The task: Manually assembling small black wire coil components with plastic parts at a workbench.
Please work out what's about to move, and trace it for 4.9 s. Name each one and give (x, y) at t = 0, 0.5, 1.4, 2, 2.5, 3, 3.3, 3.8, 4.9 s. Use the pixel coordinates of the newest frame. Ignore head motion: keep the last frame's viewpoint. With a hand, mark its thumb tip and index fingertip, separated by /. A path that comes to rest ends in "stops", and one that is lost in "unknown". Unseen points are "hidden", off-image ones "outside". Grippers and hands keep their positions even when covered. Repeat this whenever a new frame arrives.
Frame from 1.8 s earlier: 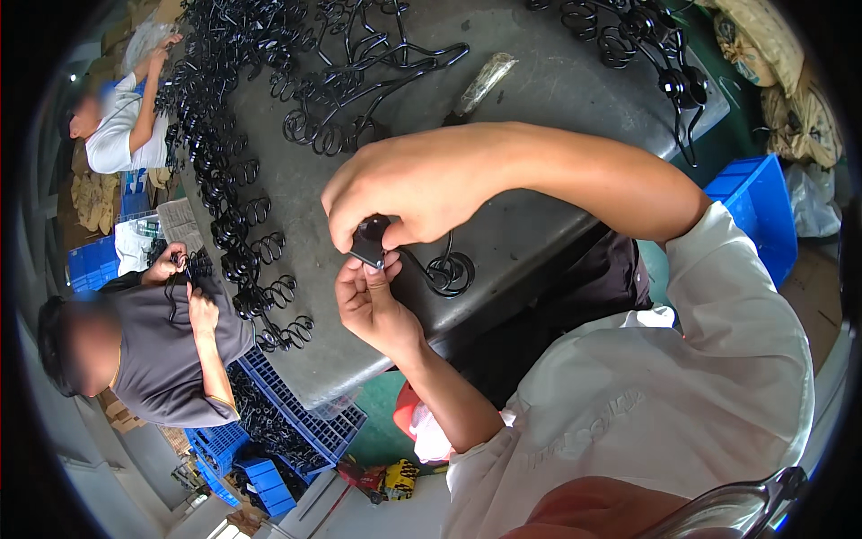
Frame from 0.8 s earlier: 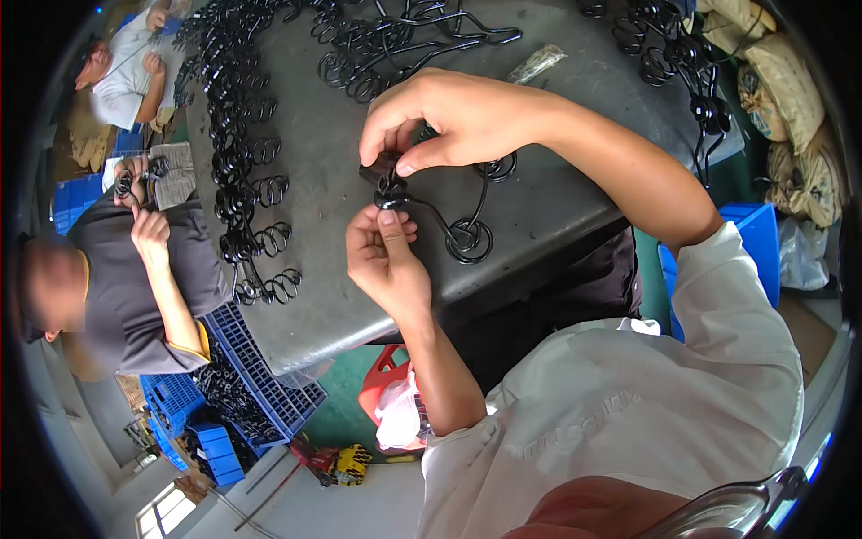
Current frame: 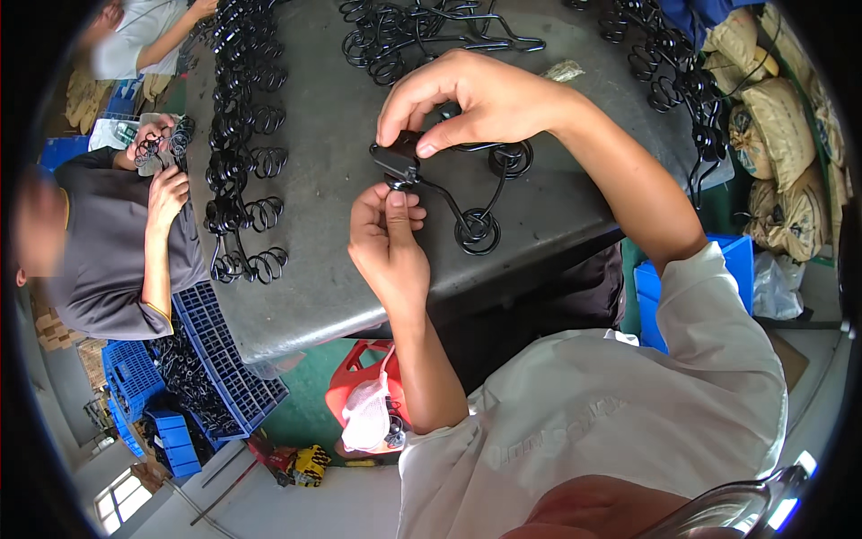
black wire frame with coil springs: (488, 199) (489, 198) (489, 193) (487, 192) (488, 192) (487, 193) (487, 193) (491, 203) (469, 198)
black clamp bracket: (396, 156) (396, 147) (399, 147) (400, 135) (400, 146) (403, 148) (402, 164) (401, 172) (397, 155)
right hand: (422, 152)/(390, 139) (417, 143)/(401, 131) (426, 135)/(395, 124) (424, 130)/(393, 116) (426, 137)/(394, 122) (434, 148)/(403, 125) (435, 163)/(396, 138) (432, 172)/(396, 148) (417, 156)/(384, 142)

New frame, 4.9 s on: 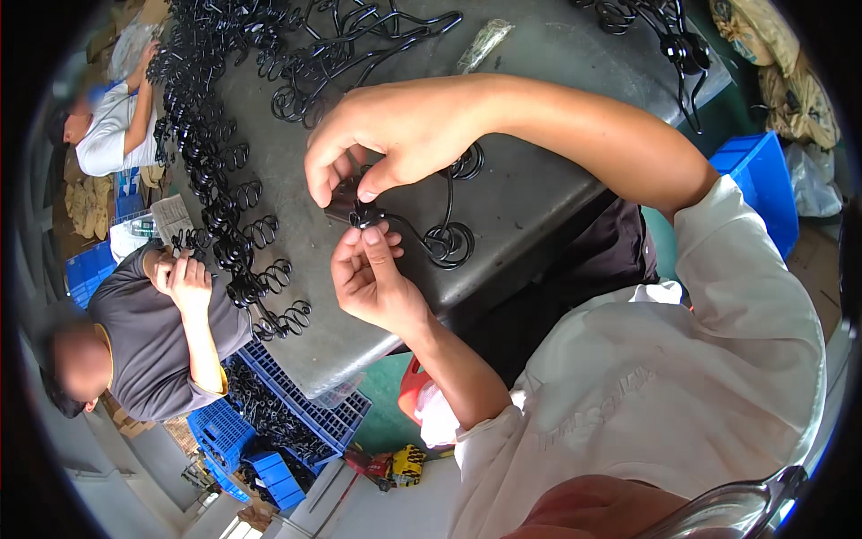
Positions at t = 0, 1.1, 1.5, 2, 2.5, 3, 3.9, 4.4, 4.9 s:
right hand: (367, 197)/(330, 199) (359, 199)/(330, 197) (356, 203)/(331, 201) (360, 197)/(333, 197) (363, 195)/(334, 193) (364, 199)/(338, 192) (399, 127)/(383, 121) (408, 135)/(394, 126) (362, 160)/(353, 146)

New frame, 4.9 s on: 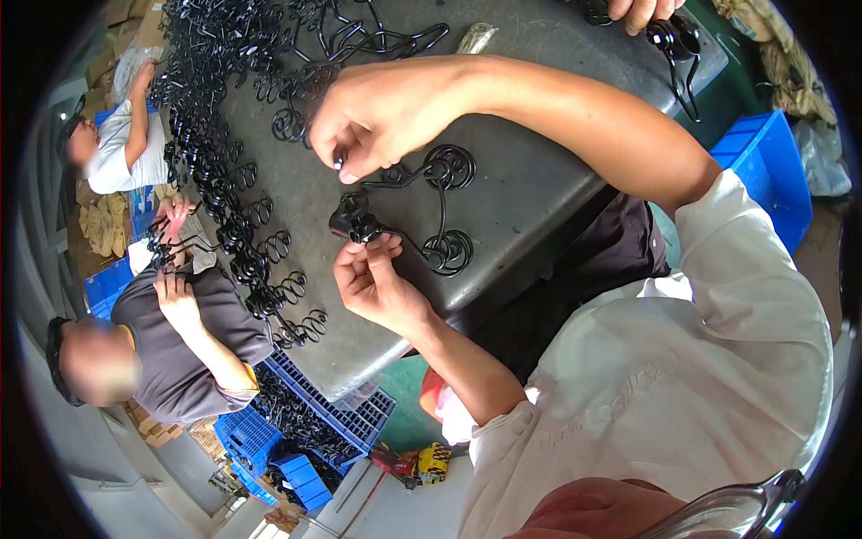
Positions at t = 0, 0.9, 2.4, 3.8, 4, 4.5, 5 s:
small round black washer: (339, 160) (352, 182) hidden (369, 185) (367, 189) (360, 186) (359, 192)
right hand: (359, 177)/(350, 164) (373, 184)/(349, 175) (414, 193)/(397, 170) (358, 175)/(350, 172) (364, 184)/(357, 179) (377, 189)/(350, 183) (375, 192)/(349, 190)

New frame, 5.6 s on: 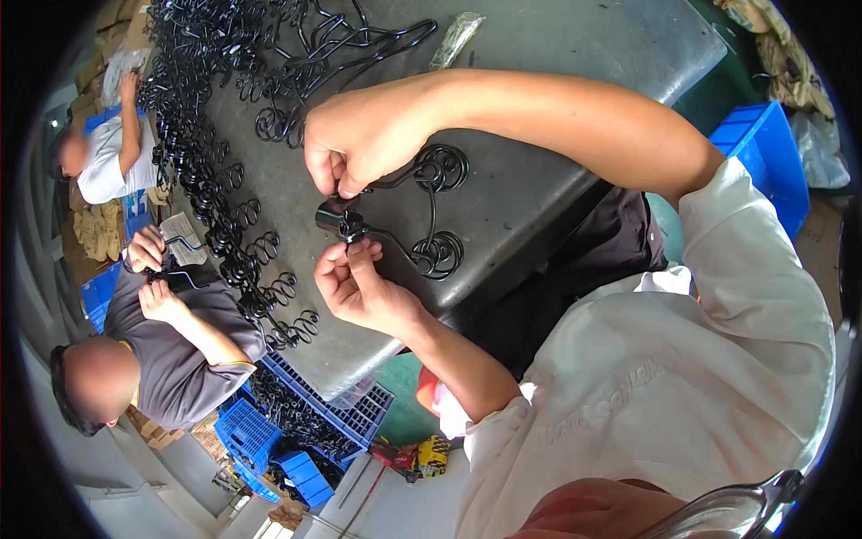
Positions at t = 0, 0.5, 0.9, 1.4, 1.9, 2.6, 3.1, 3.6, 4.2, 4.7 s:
black wire frame with coil springs: (431, 212) (430, 212) (429, 211) (428, 213) (427, 213) (451, 230) (448, 234) (426, 223) (396, 233) (409, 229)
black clamp bracket: (335, 218) (337, 219) (337, 221) (336, 220) (348, 223) (367, 228) (363, 225) (343, 225) (330, 226) (344, 227)
small round black washer: (342, 199) (340, 196) (340, 196) (341, 198) (343, 195) (365, 193) hidden hidden hidden hidden
right hand: (350, 194)/(329, 188) (350, 184)/(328, 186) (348, 184)/(327, 189) (357, 186)/(331, 189) (369, 187)/(333, 186) (402, 177)/(391, 166) (392, 179)/(394, 167) (375, 189)/(361, 198) (330, 206)/(337, 210) (322, 232)/(341, 217)

